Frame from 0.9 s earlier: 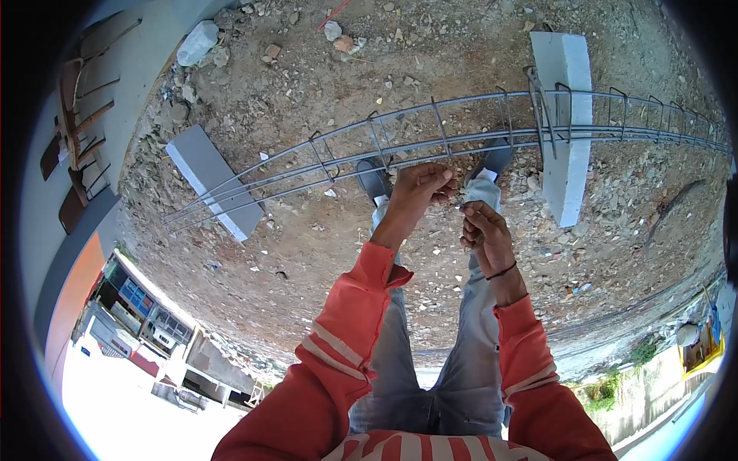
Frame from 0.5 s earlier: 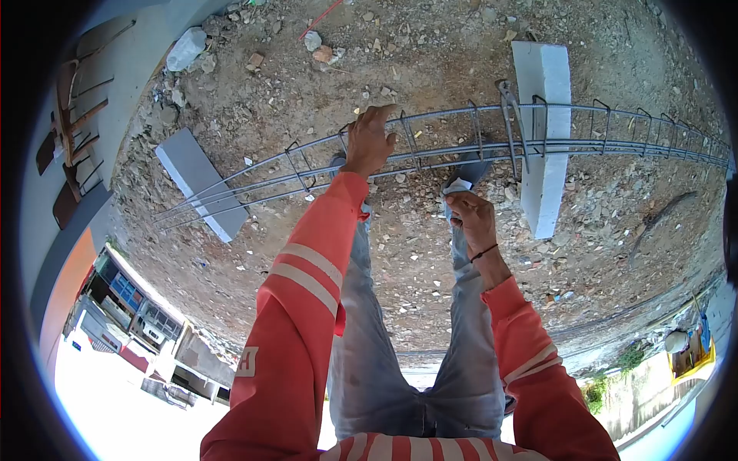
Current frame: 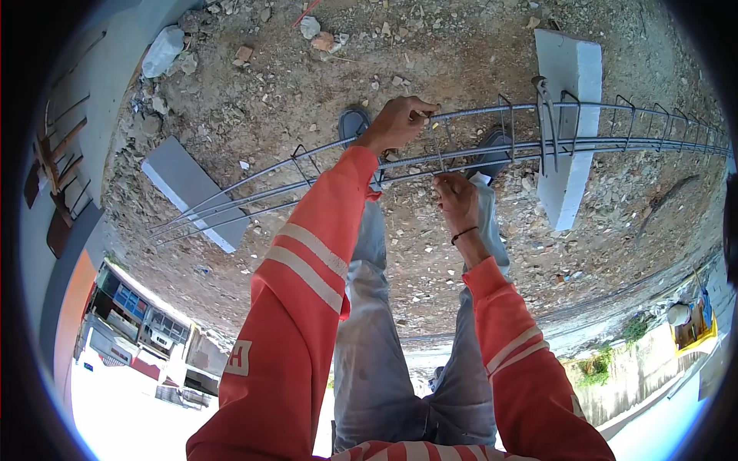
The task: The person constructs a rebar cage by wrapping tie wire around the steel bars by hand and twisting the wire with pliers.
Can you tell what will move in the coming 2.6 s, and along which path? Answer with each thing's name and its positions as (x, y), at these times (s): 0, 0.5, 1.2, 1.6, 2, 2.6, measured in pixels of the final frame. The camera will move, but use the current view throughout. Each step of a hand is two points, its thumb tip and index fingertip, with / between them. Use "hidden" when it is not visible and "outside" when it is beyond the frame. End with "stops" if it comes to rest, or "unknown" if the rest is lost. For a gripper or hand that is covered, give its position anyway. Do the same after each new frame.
thin tie wire: (437, 176) (435, 156) (432, 162) (429, 164) (439, 161) (432, 131)
left hand: (426, 120)/(436, 110) (429, 122)/(434, 114) (430, 121)/(434, 114) (431, 122)/(433, 114) (420, 107)/(414, 108) (436, 116)/(425, 119)
right hand: (436, 180)/(435, 181) (433, 160)/(432, 157) (430, 167)/(431, 158) (428, 169)/(429, 163) (437, 164)/(437, 162) (433, 133)/(435, 133)

